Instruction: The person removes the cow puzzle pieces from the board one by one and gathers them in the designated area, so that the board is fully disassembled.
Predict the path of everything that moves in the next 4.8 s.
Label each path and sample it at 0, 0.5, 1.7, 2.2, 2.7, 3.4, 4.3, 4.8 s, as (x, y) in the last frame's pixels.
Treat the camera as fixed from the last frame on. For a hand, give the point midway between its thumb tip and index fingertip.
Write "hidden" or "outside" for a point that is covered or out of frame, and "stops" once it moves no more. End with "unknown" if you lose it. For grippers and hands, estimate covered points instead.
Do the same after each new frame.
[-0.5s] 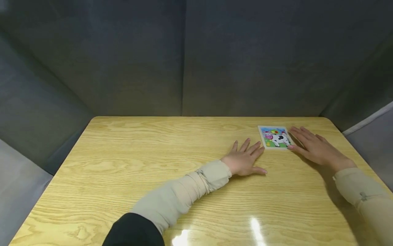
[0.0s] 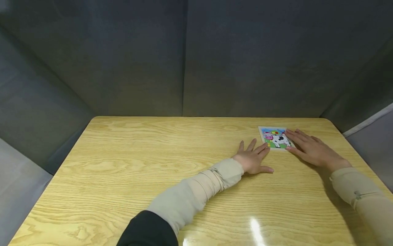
wooden cow puzzle board: (277, 139) (277, 138) (264, 147) (257, 150) (250, 154) hidden (225, 167) hidden
blue puzzle piece with cow's horns: (266, 132) (266, 131) (254, 139) (248, 142) (241, 146) hidden (215, 158) hidden
blue puzzle piece with flowers: (275, 132) (275, 132) (262, 139) (256, 143) (249, 146) hidden (224, 158) hidden
blue puzzle piece with cow's tail: (282, 132) (282, 132) (271, 140) (264, 143) (257, 146) hidden (233, 158) hidden
puzzle piece with pink cow snout: (269, 137) (269, 138) (256, 146) (249, 149) (242, 153) hidden (216, 166) hidden
right hand: (290, 140) (290, 140) (277, 148) unknown

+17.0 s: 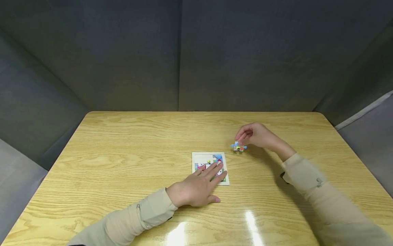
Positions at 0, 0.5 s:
blue puzzle piece with flowers: (238, 147) (253, 146)
right hand: (242, 142) (256, 141)

